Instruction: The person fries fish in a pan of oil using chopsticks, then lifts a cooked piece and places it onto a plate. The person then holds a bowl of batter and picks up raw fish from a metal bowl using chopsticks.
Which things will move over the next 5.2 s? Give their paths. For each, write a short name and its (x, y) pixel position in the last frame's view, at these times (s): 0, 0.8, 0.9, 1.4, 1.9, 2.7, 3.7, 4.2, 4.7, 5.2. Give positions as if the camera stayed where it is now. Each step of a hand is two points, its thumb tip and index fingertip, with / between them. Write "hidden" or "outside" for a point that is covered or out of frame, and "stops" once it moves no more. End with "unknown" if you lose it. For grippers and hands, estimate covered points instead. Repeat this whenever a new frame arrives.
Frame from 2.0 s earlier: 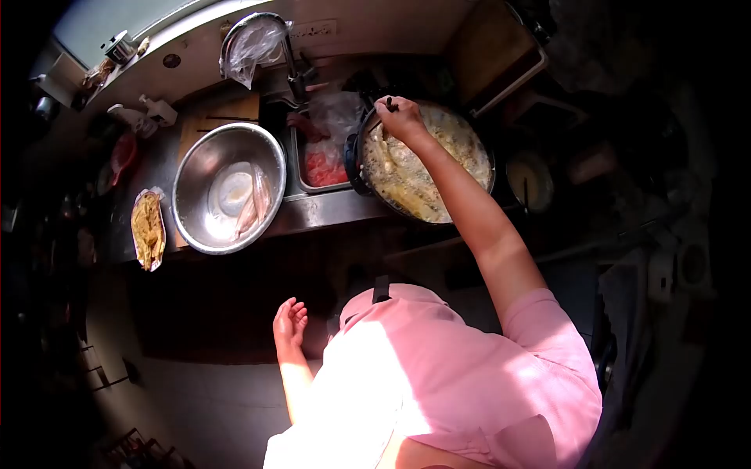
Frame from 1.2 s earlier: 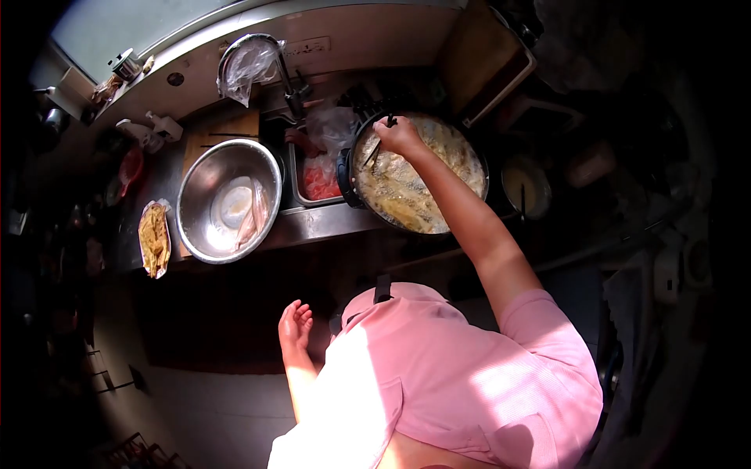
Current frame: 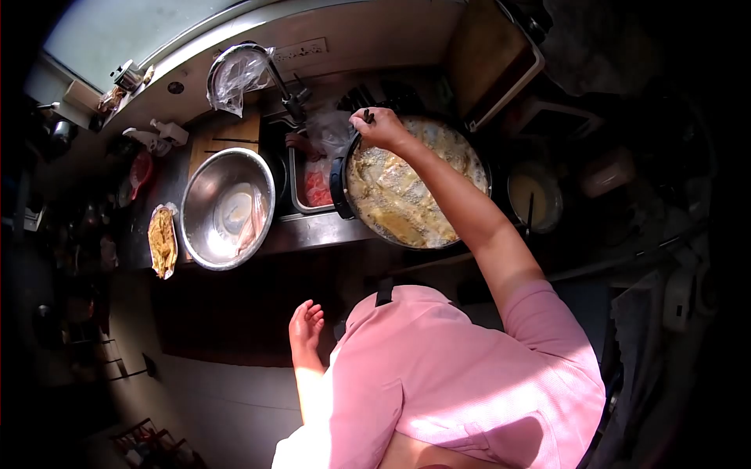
pair of black chopsticks: (364, 129) (366, 128) (356, 128) (336, 128) (389, 122) (421, 143) (412, 142) (405, 142) (425, 135) (406, 145)
battered fish piece: (371, 162) hidden hidden hidden (369, 155) hidden (367, 152) (363, 153) (384, 139) (379, 150)
left hand: (303, 304)/(311, 302) (309, 310)/(316, 307) (310, 312)/(317, 309) (312, 330)/(317, 327) (310, 318)/(317, 315) (310, 317)/(316, 315) (315, 322)/(321, 319) stops
right hand: (355, 120)/(355, 119) (356, 124)/(356, 121) (347, 125)/(346, 123) (329, 134)/(332, 131) (376, 120)/(377, 117) (436, 129)/(429, 130) (428, 129)/(419, 133) (422, 130)/(413, 135) (445, 128)/(435, 131) (422, 132)/(414, 138)

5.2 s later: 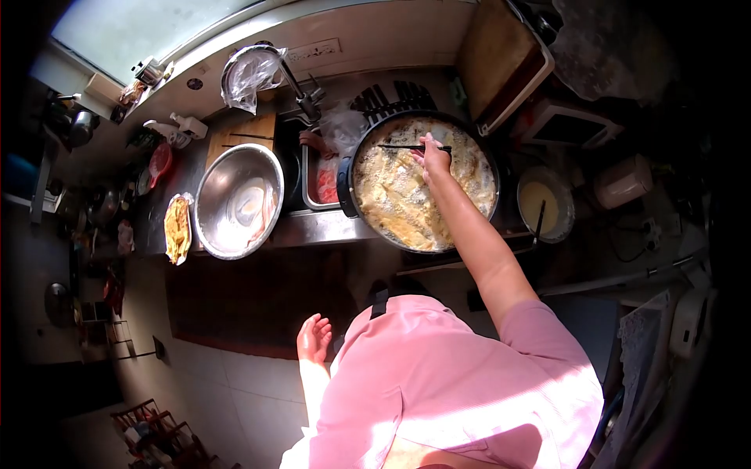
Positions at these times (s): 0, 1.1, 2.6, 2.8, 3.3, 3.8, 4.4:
pair of black chopsticks: (413, 147) (410, 161) (377, 196) (383, 187) (415, 170) (466, 203) (509, 219)
left hand: (311, 318)/(319, 316) (308, 318)/(315, 315) (304, 322)/(311, 319) (305, 323)/(312, 320) (306, 318)/(313, 315) (313, 303)/(321, 301) (331, 286)/(338, 287)
right hand: (429, 134)/(421, 140) (422, 151)/(414, 153) (381, 197)/(380, 192) (389, 184)/(387, 181) (448, 161)/(435, 163) (484, 197)/(473, 198) (567, 243)/(544, 237)

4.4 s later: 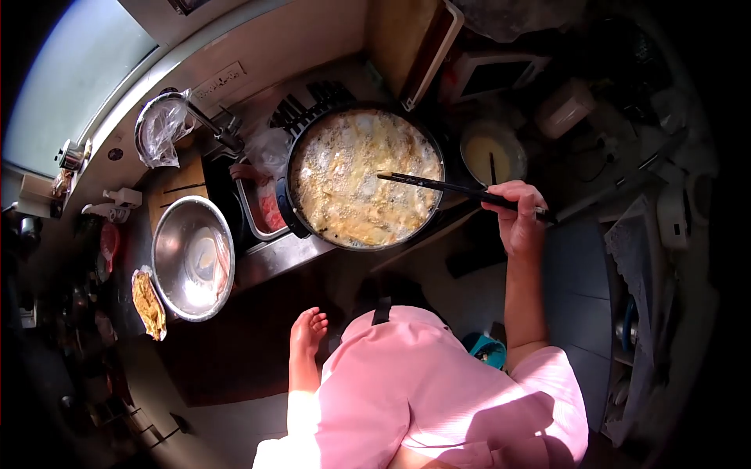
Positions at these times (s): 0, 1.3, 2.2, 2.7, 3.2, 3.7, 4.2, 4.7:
pair of black chopsticks: (464, 191) (557, 262) (465, 148) (447, 184) (474, 189) (547, 364) (447, 258) (427, 243)
left hand: (310, 311)/(318, 309) (327, 299)/(333, 299) (321, 316)/(328, 315) (316, 316)/(322, 315) (316, 314)/(322, 313) (315, 312)/(321, 311) (309, 325)/(315, 326) (317, 368)/(321, 370)
right hand: (532, 196)/(506, 197) (631, 195)/(617, 208) (521, 135)/(501, 143) (478, 166)/(466, 174) (548, 162)/(527, 171) (596, 248)/(584, 283) (500, 250)/(482, 257) (470, 221)/(452, 231)

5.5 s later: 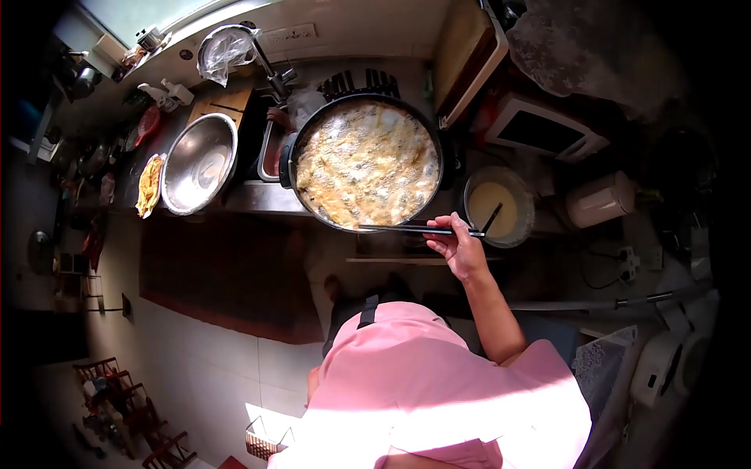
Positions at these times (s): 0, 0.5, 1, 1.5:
pair of black chopsticks: (422, 230) (470, 210) (441, 202) (403, 208)
left hand: (322, 367)/(321, 364) (318, 349)/(318, 349) (329, 377)/(330, 376) (316, 362)/(318, 361)
right hand: (457, 216)/(441, 220) (483, 204)/(476, 202) (455, 188)/(448, 188) (428, 193)/(416, 195)

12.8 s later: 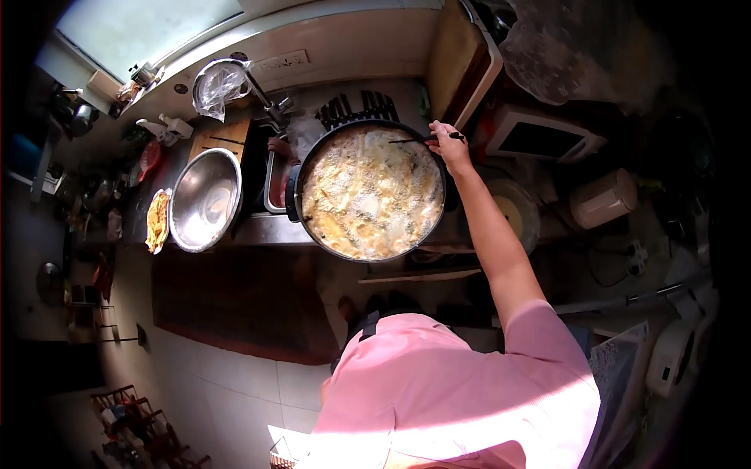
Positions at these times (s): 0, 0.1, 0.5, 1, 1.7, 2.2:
pair of black chopsticks: (424, 140) (420, 136) (411, 129) (410, 130) (422, 136) (425, 133)
right hand: (437, 123)/(430, 127) (434, 117)/(428, 121) (428, 103)/(424, 113) (409, 116)/(409, 122) (433, 117)/(428, 125) (443, 112)/(436, 121)

